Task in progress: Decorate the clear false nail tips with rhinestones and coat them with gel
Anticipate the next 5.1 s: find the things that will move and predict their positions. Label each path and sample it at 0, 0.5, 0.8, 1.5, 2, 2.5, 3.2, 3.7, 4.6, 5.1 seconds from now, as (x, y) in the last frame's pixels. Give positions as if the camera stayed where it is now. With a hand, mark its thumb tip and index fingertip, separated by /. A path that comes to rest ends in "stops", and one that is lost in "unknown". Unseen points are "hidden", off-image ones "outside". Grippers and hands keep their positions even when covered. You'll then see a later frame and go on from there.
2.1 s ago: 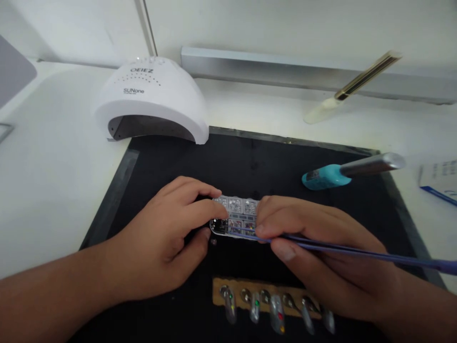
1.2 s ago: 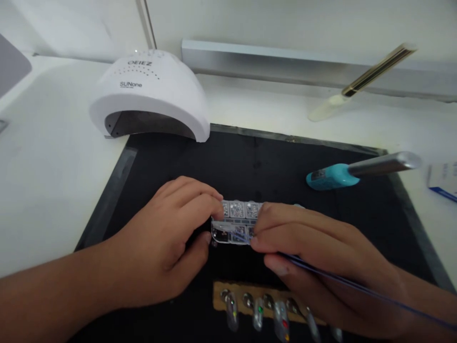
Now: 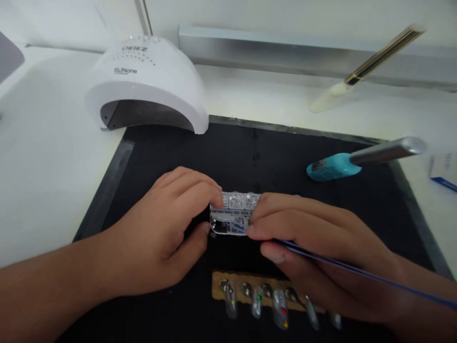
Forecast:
left hand: (200, 220)/(221, 212) (200, 221)/(222, 214) (199, 222)/(220, 213) (192, 222)/(215, 211) (186, 291)/(206, 329) (190, 309)/outside (191, 310)/(221, 341) (190, 312)/outside (192, 312)/outside (202, 316)/(228, 342)

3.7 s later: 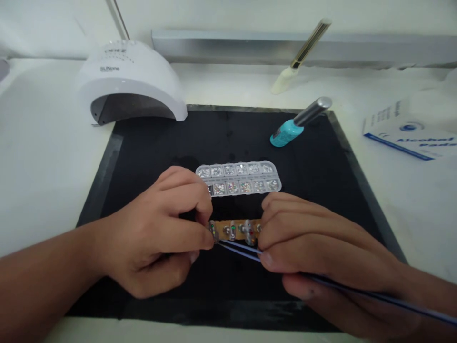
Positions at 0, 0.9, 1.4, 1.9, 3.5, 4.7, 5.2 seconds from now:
blue-purple tweezers: (311, 276) (328, 266) (368, 181) (389, 181) hidden (357, 158) (414, 161)
wooden holder strip with false nail tips: hidden (7, 48) (7, 48) (7, 48) (7, 48) hidden (65, 126)
left hand: (186, 240)/(208, 254) (188, 240)/(211, 254) (195, 238)/(214, 249) (208, 239)/(231, 239) (57, 61)/(45, 54) unknown
right hand: (277, 278)/(267, 271) (315, 277)/(286, 267) (342, 176)/(326, 179) (349, 170)/(321, 174) unknown

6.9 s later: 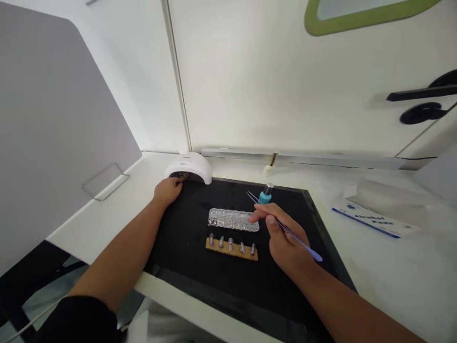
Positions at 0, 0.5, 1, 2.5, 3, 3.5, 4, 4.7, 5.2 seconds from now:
blue-purple tweezers: (281, 225) (282, 225) (281, 225) (265, 210) (264, 210) (263, 210) (267, 214) (267, 210) (262, 218)
left hand: (181, 185)/(178, 181) (192, 160)/(190, 154) (194, 157)/(192, 150) (216, 221)/(217, 219) (216, 224)/(218, 220) (215, 228)/(219, 221) (215, 226)/(220, 219) (231, 228)/(226, 228) (230, 219)/(230, 223)

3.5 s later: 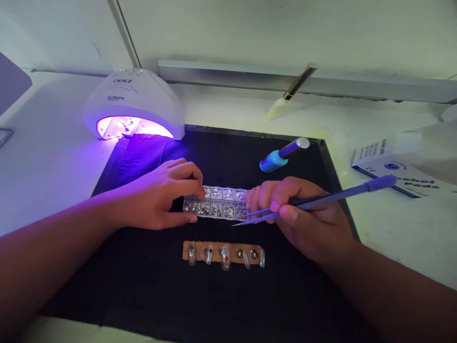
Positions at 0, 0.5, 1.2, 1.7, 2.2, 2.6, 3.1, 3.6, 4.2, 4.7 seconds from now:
blue-purple tweezers: (303, 204) (300, 203) (307, 200) (291, 215) (280, 220) (277, 223) (274, 226) stops
left hand: (195, 214)/(201, 202) (196, 212)/(204, 199) (222, 215)/(214, 211) (221, 200)/(220, 206) (220, 200)/(221, 209) stops
right hand: (280, 205)/(275, 214) (266, 204)/(263, 214) (270, 202)/(263, 215) (254, 216)/(254, 223) (248, 222)/(245, 226) (247, 225)/(243, 228) (243, 229)/(239, 230) stops

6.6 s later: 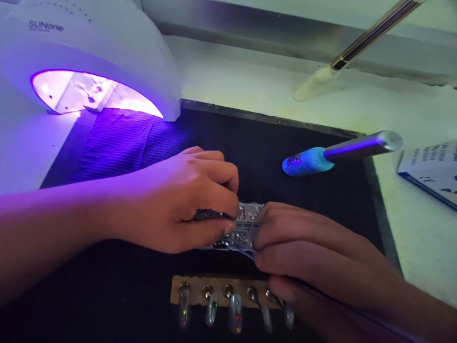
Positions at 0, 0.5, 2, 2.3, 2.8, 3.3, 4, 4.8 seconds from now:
left hand: (229, 220)/(224, 230) (228, 219)/(224, 230) (233, 223)/(228, 227) (231, 240)/(225, 227) unknown
right hand: (267, 280)/(257, 275) (267, 279)/(258, 277) (332, 326)/(298, 312) unknown

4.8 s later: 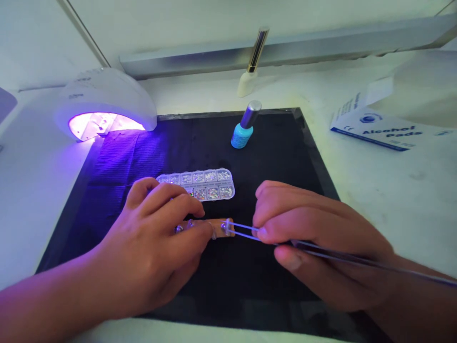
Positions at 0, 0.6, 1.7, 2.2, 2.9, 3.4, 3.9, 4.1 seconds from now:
blue-purple tweezers: (318, 251) (327, 232) (332, 231) (360, 206) (249, 165) (232, 189) (227, 197) (225, 196)
left hand: (200, 235)/(225, 227) (199, 235)/(224, 228) (190, 232)/(206, 234) (135, 185)/(142, 184) (192, 175)/(199, 177) stops
right hand: (266, 243)/(262, 250) (270, 223)/(268, 233) (274, 222)/(272, 234) (288, 201)/(278, 207) (221, 181)/(211, 183) (207, 194)/(206, 198) (207, 201)/(203, 204) (206, 200)/(202, 204)

